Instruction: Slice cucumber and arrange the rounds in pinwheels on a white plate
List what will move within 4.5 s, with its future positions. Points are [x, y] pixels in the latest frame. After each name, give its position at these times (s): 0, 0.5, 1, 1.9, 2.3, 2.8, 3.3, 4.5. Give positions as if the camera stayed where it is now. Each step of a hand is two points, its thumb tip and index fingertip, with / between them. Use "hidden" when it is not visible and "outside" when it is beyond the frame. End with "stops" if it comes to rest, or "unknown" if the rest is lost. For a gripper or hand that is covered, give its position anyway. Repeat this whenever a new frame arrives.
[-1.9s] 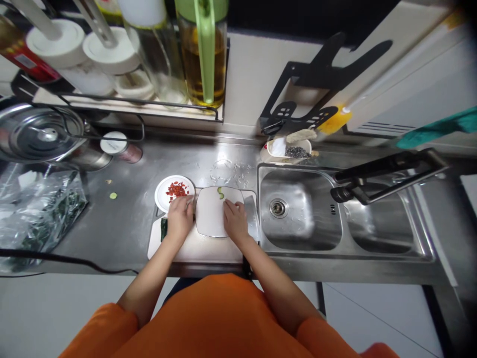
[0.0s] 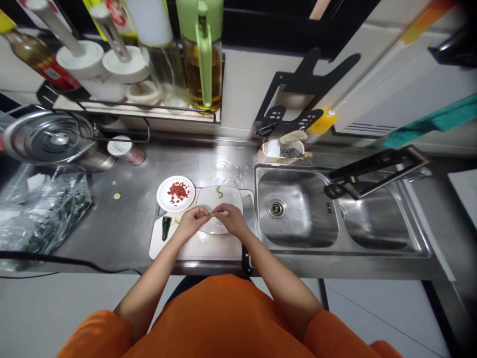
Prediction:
thin cucumber slice: [211, 214] [220, 211] [219, 194] stops
left hand: [211, 215]/[208, 214] [218, 211]/[220, 207] [216, 193]/[215, 191] [215, 194]/[216, 191] [216, 194]/[215, 191] [215, 193]/[216, 194] [185, 218]/[184, 215] [207, 220]/[203, 220]
right hand: [216, 212]/[213, 213] [221, 212]/[220, 212] [225, 190]/[222, 191] [225, 189]/[224, 192] [225, 188]/[224, 191] [227, 189]/[225, 190] [227, 221]/[223, 222] [212, 219]/[210, 216]

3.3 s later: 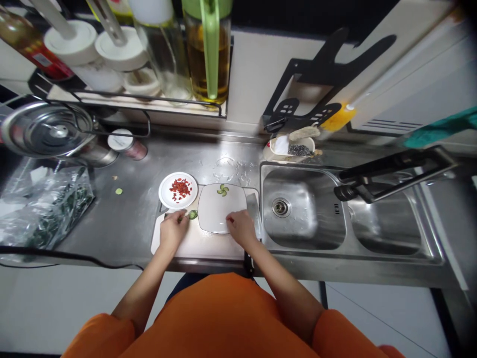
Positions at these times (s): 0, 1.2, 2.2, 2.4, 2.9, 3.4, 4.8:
thin cucumber slice: hidden [209, 218] [232, 216] [238, 211] [238, 206] stops
left hand: [186, 216]/[186, 212] [209, 219]/[206, 220] [230, 216]/[229, 212] [234, 211]/[234, 210] [234, 208]/[235, 207] [236, 212]/[238, 210] [230, 216]/[235, 208]
right hand: [230, 221]/[226, 221] [214, 219]/[213, 215] [238, 215]/[235, 215] [244, 209]/[241, 208] [244, 203]/[243, 205] [248, 208]/[247, 208] [247, 219]/[245, 205]

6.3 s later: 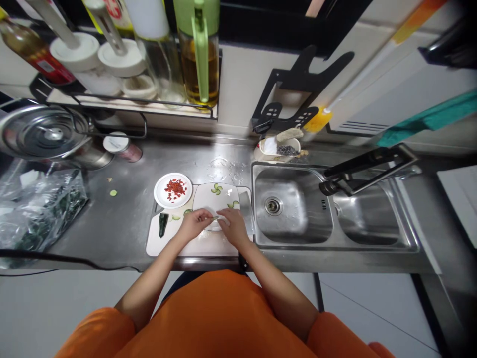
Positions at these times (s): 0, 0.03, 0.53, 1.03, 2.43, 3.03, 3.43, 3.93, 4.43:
thin cucumber slice: [215, 218] [217, 218] [227, 221] [233, 208] stops
left hand: [212, 218]/[210, 218] [214, 219]/[213, 219] [228, 214]/[225, 218] [229, 205]/[230, 203] [230, 201]/[233, 201] [230, 201]/[231, 199] [228, 200]/[230, 200] [181, 216]/[180, 211] [186, 216]/[186, 213]
right hand: [221, 218]/[217, 213] [221, 218]/[217, 214] [230, 220]/[227, 220] [238, 211]/[237, 208] [239, 206]/[237, 208] [239, 207]/[237, 209] [240, 210]/[237, 210] [235, 225]/[231, 225] [232, 229]/[229, 229]

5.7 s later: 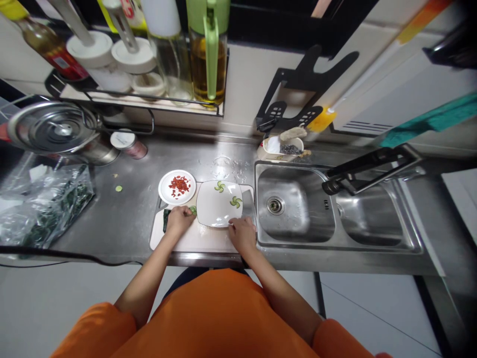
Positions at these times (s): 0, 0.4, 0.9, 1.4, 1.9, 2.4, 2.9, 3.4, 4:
thin cucumber slice: [192, 211] [204, 216] [219, 216] stops
left hand: [193, 214]/[190, 216] [202, 218]/[199, 220] [214, 215]/[216, 215] [217, 219]/[220, 219] [212, 224]/[220, 218] [212, 226]/[220, 219] [213, 227]/[221, 220] [185, 212]/[185, 208] [189, 212]/[190, 208]
right hand: [231, 225]/[230, 225] [219, 221]/[214, 217] [223, 217]/[221, 220] [223, 221]/[222, 228] [226, 222]/[226, 223] [223, 232]/[218, 224] [221, 233]/[218, 226] [227, 228]/[223, 222] [229, 230]/[225, 224]

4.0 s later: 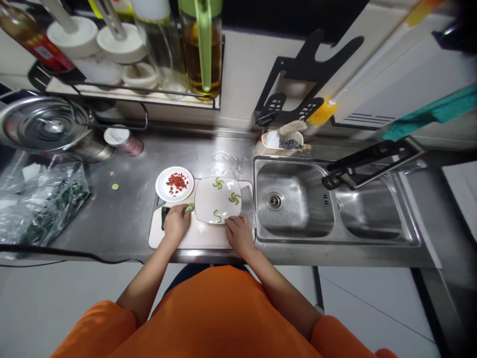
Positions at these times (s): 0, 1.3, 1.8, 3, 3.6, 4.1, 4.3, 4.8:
thin cucumber slice: [189, 208] [208, 212] [218, 213] stops
left hand: [188, 209]/[188, 205] [208, 211]/[204, 211] [215, 211]/[215, 212] [214, 214]/[213, 212] [214, 218]/[214, 217] stops
right hand: [228, 226]/[224, 221] [226, 215]/[222, 212] [221, 212]/[221, 214] stops

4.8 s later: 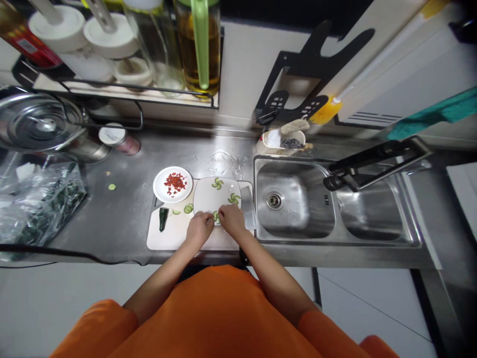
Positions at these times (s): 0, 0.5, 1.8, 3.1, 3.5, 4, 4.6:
thin cucumber slice: hidden hidden [187, 208] [209, 211] [208, 212] [208, 209] [201, 199]
left hand: [211, 220]/[214, 218] [210, 220]/[213, 221] [186, 211]/[185, 209] [209, 213]/[208, 210] [206, 205]/[206, 211] [207, 207]/[205, 205] [195, 200]/[196, 199]
right hand: [221, 211]/[221, 214] [220, 211]/[221, 214] [229, 223]/[227, 227] [212, 210]/[211, 211] [211, 210]/[212, 211] [212, 211]/[212, 211] [208, 198]/[206, 199]

